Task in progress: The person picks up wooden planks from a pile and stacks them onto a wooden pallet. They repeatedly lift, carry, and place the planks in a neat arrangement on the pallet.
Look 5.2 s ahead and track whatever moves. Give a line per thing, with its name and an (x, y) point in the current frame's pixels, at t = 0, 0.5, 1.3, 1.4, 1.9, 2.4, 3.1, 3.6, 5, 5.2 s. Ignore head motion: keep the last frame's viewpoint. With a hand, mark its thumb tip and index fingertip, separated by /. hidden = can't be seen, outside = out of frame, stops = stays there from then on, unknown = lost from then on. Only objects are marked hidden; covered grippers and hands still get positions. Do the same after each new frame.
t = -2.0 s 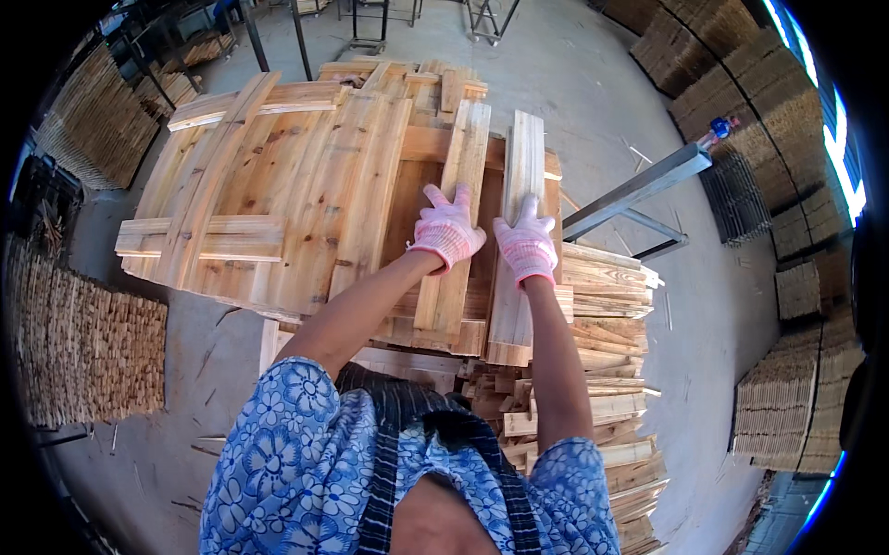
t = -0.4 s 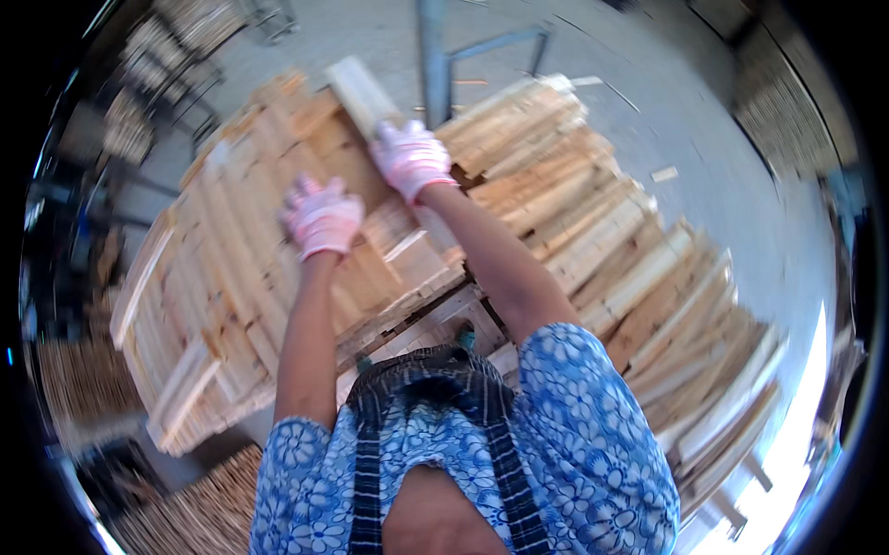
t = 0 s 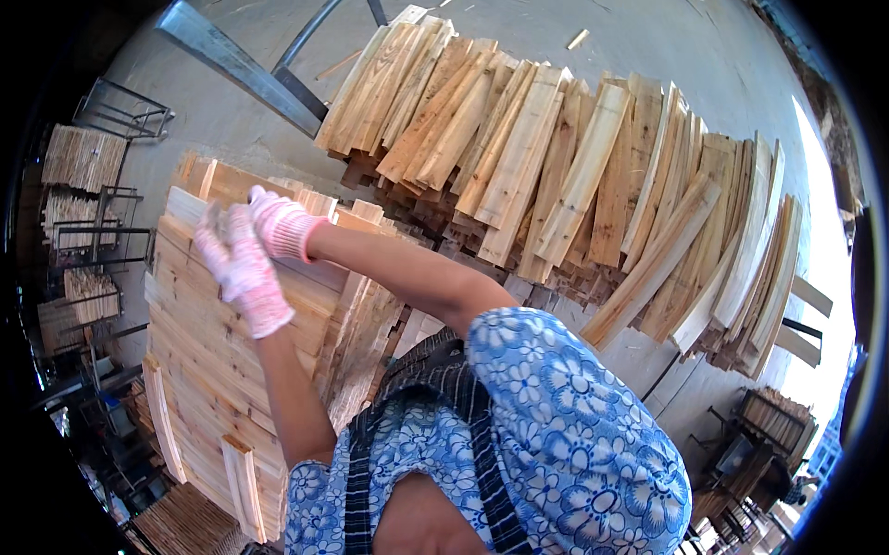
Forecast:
bundle of wooden planks: (525, 155) (525, 158) (520, 165) (515, 169) (523, 172) (520, 176) (520, 217) (500, 129) (217, 367) (221, 361)
pale wooden planks: hidden hidden hidden hidden hidden hidden hidden hidden (241, 175) (276, 128)
left hand: (242, 210)/(225, 204) (454, 185)/(428, 183) (470, 217)/(442, 203) (461, 210)/(442, 203) (478, 205)/(456, 193) (472, 200)/(494, 196) (511, 248)/(512, 238) (492, 262)/(457, 179) (225, 377)/(204, 400) (221, 386)/(204, 398)
right hand: (249, 229)/(255, 212) (526, 220)/(575, 213) (512, 223)/(529, 221) (504, 227)/(527, 223) (517, 216)/(534, 211) (546, 224)/(539, 224) (558, 231)/(542, 232) (587, 200)/(574, 169) (224, 180)/(226, 147) (266, 129)/(270, 110)

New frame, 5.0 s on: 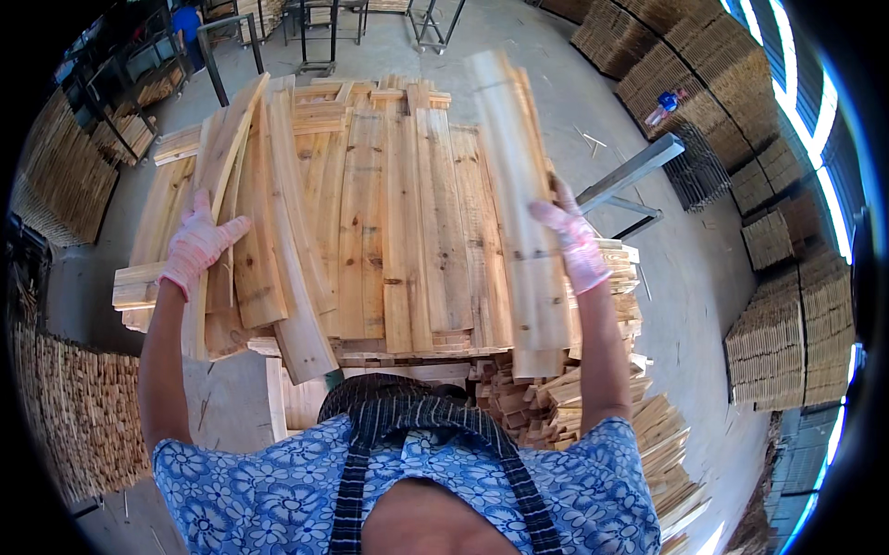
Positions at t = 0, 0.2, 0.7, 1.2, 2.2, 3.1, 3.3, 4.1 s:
bundle of wooden planks: (257, 222) (262, 222) (229, 221) (229, 233) (245, 214) (225, 203) stops
pale wooden planks: (525, 215) (548, 219) (527, 221) (575, 232) (592, 217) stops
white-faced wooden planks: hidden hidden hidden hidden (348, 269) (529, 236) (521, 223) (492, 127)
pinkish wooden planks: hidden hidden hidden hidden (294, 191) (315, 196) (293, 173) (317, 196)
left hand: (237, 225)/(195, 192) (222, 220)/(197, 190) (161, 205)/(164, 192) (163, 232)/(155, 218) (201, 201)/(165, 177) (340, 163)/(304, 133) (317, 138)/(296, 110) (344, 157)/(311, 121)
right hand: (528, 202)/(537, 177) (550, 211)/(557, 201) (501, 210)/(532, 179) (558, 229)/(579, 202) (266, 173)/(292, 117) (516, 239)/(530, 188) (500, 238)/(518, 187) (482, 147)/(454, 113)

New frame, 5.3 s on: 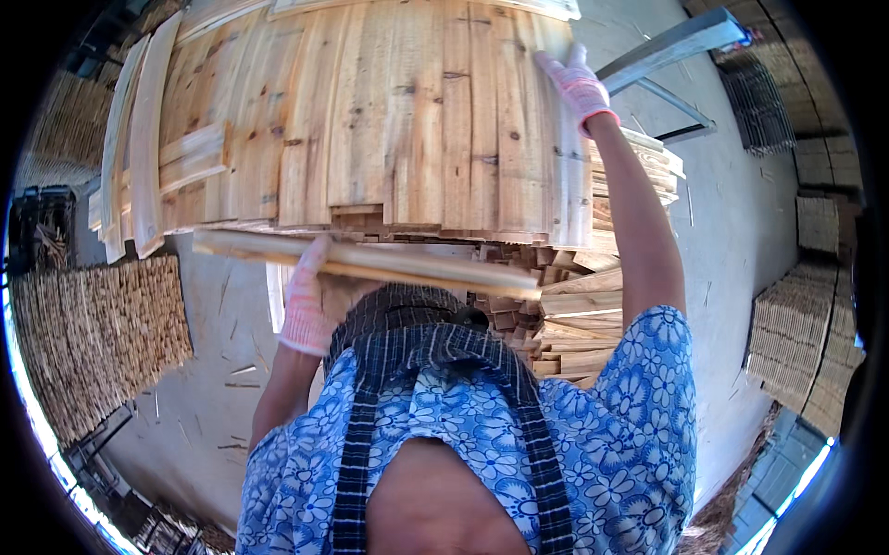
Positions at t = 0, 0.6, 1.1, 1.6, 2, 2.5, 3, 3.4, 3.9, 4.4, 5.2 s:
pinkish wooden planks: (364, 264) (387, 285) (342, 256) (254, 226) (377, 161) (426, 159) (469, 148) stops
bundle of mixed wooden planks: hidden hidden hidden hidden hidden hidden (635, 394) (611, 410) (630, 394) (630, 394) (630, 374)
left hand: (325, 243)/(352, 234) (375, 272)/(399, 259) (382, 259)/(391, 244) (283, 226)/(320, 189) (448, 256)/(452, 194) (352, 201)/(368, 124) (472, 323)/(509, 265) (555, 374)/(554, 354) (570, 395)/(559, 358) (599, 404)/(588, 362) (621, 358)/(609, 332)
right hand: (542, 54)/(577, 53) outside outside (394, 220)/(327, 137) (504, 199)/(456, 131) (470, 181)/(452, 118) (584, 410)/(605, 425) (539, 429)/(565, 453) (584, 418)/(593, 439) (562, 446)/(559, 421) (609, 388)/(602, 412)

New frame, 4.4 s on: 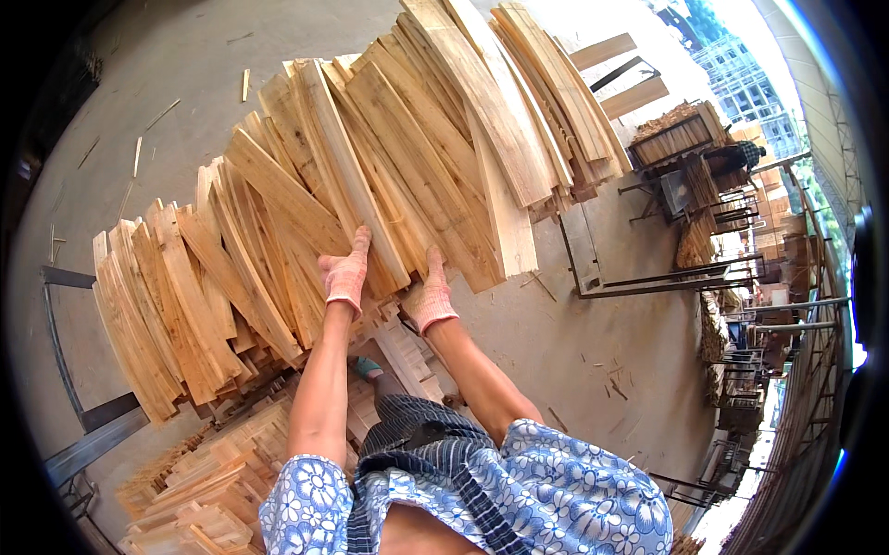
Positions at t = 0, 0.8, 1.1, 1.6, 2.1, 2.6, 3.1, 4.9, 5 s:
bundle of mixed wooden planks: (333, 187) (312, 199) (306, 207) (312, 242) (321, 257) (318, 319) (221, 284) outside outside
left hand: (364, 232)/(328, 259) (293, 247)/(284, 252) (296, 241)/(280, 251) (307, 283)/(285, 289) (306, 310)/(286, 300) (321, 390)/(298, 371) (334, 517)/(231, 453) outside outside
right hand: (439, 251)/(413, 251) (336, 236)/(375, 210) (353, 252)/(375, 208) (356, 295)/(368, 257) (386, 302)/(384, 297) (382, 300)/(359, 312) (257, 283)/(235, 293) unknown

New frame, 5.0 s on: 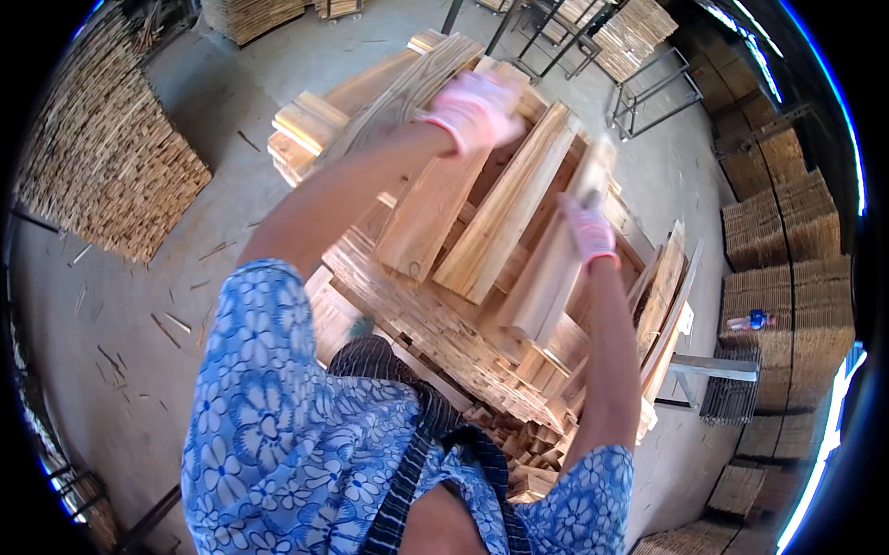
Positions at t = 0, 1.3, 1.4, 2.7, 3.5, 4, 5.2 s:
bundle of mixed wooden planks: (660, 298) (618, 336) (616, 335) (621, 326) (621, 326) (621, 326) (620, 360)
orange bark-edged plank: hidden hidden hidden (414, 120) (309, 74) (333, 82) (360, 106)
knotty wooden plank: hidden hidden hidden (636, 355) (530, 229) (516, 223) (525, 246)
dark bark-edged plank: hidden (648, 348) (646, 351) (588, 284) (588, 284) (588, 284) (585, 255)
left hand: (513, 121)/(511, 88) (623, 304)/(618, 263) (626, 311)/(620, 266) (425, 107)/(443, 65) (344, 71)/(343, 33) (364, 63)/(365, 52) (620, 187)/(606, 177)
right hand: (561, 200)/(592, 198) (643, 310)/(670, 304) (643, 315)/(671, 309) (635, 327)/(665, 313) (534, 185)/(563, 178) (531, 178)/(562, 177) (628, 312)/(655, 314)

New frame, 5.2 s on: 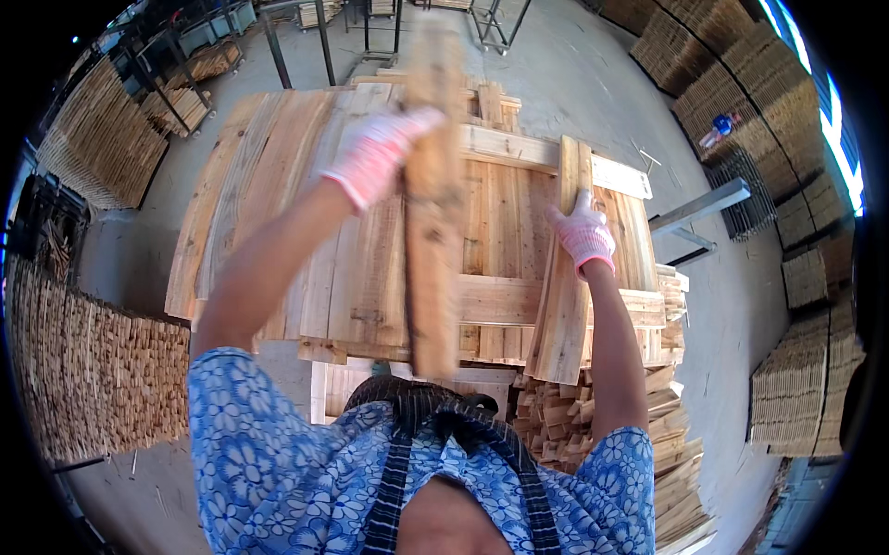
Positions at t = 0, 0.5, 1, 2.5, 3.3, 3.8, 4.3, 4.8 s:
bundle of mixed wooden planks: (567, 261) (453, 207) (439, 217) hidden hidden hidden hidden hidden
dark bark-edged plank: (435, 194) (158, 165) (158, 165) hidden hidden hidden hidden hidden
light wooden plank: hidden hidden hidden (644, 304) (695, 333) (613, 155) (254, 193) (251, 224)
pair of brown planks: hidden hidden hidden (662, 373) (674, 372) (693, 199) (451, 149) (443, 142)
left hand: (421, 108)/(418, 105) (209, 173)/(203, 167) (212, 162)/(207, 165) (609, 325)/(621, 292) (676, 373)/(670, 346) (625, 304)/(543, 210) (285, 299)/(239, 254) (270, 155)/(236, 135)
right hand: (551, 207)/(588, 189) (431, 163)/(474, 141) (432, 153)/(463, 139) (639, 373)/(654, 384) (665, 381)/(673, 374) (683, 293)/(700, 262) (496, 174)/(497, 135) (408, 149)/(425, 93)

